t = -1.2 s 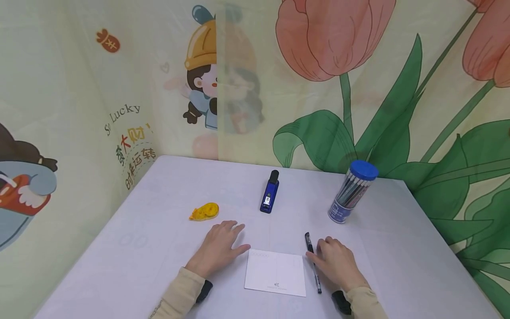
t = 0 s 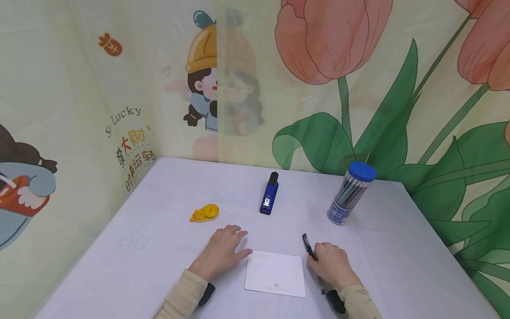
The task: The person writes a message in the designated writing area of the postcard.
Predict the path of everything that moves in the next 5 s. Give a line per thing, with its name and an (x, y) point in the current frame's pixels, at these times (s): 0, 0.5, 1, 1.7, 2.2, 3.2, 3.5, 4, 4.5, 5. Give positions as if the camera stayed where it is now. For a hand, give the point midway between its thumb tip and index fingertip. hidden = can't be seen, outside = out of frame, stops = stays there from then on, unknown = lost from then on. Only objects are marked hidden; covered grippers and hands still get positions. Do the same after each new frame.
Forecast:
black gel pen: (314, 262) (311, 252) (303, 250) (297, 252) (293, 256) stops
clear pen cap with black clip: (306, 241) (296, 239) (285, 239) (276, 245) (272, 251) (269, 256) (269, 256) (268, 256) (266, 253) (265, 253)
left hand: (247, 243) (248, 244) (255, 243) (265, 248) (270, 253) (270, 260) stops
right hand: (313, 261) (311, 257) (303, 253) (294, 254) (289, 259) (285, 262) (285, 262) (286, 262) (290, 259) (295, 255)

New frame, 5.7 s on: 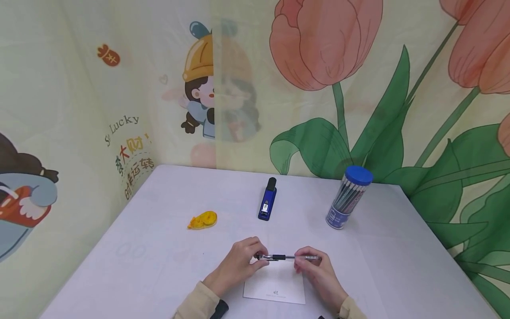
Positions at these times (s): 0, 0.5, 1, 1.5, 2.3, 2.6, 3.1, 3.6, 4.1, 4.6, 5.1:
black gel pen: (291, 257) (295, 260) (296, 261) (296, 262) (296, 263) (299, 262) (302, 261) (306, 259) stops
clear pen cap with black clip: (264, 257) (266, 259) (267, 260) (267, 261) (267, 261) (267, 260) (262, 257) (258, 255) (253, 252) (244, 242) (237, 239)
left hand: (268, 261) (270, 263) (270, 264) (271, 265) (272, 266) (270, 265) (266, 261) (258, 258) (253, 254) (244, 244) (238, 240)

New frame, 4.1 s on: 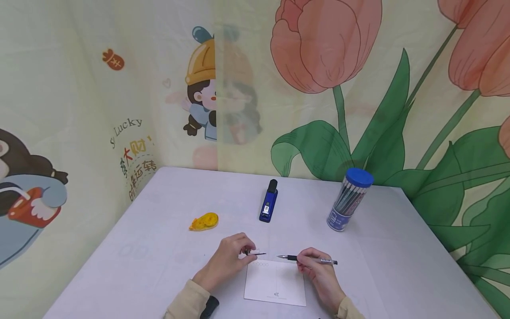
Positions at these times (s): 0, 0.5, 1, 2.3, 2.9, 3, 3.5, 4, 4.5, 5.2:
clear pen cap with black clip: (253, 253) (245, 243) (238, 240) (230, 241) (229, 242) (229, 242) (228, 243) (229, 243) (229, 242) hidden
left hand: (254, 255) (245, 245) (239, 241) (231, 242) (226, 244) (226, 244) (225, 245) (225, 246) (225, 245) (235, 244)

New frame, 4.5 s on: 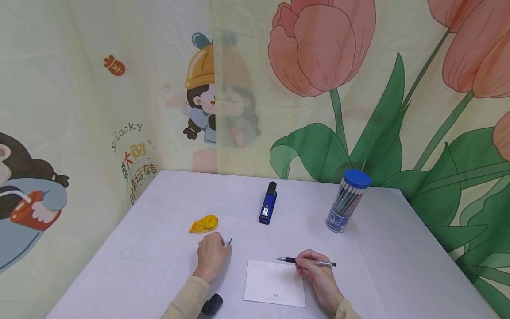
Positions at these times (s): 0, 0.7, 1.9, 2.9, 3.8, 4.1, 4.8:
white postcard: (275, 284) (275, 284) (275, 284) (275, 284) (280, 284) (283, 282) (287, 282)
left hand: (225, 247) (234, 245) (246, 268) (248, 280) (252, 283) (255, 282) (259, 283)
right hand: (294, 260) (294, 260) (295, 260) (295, 259) (293, 258) (289, 260) (280, 259)

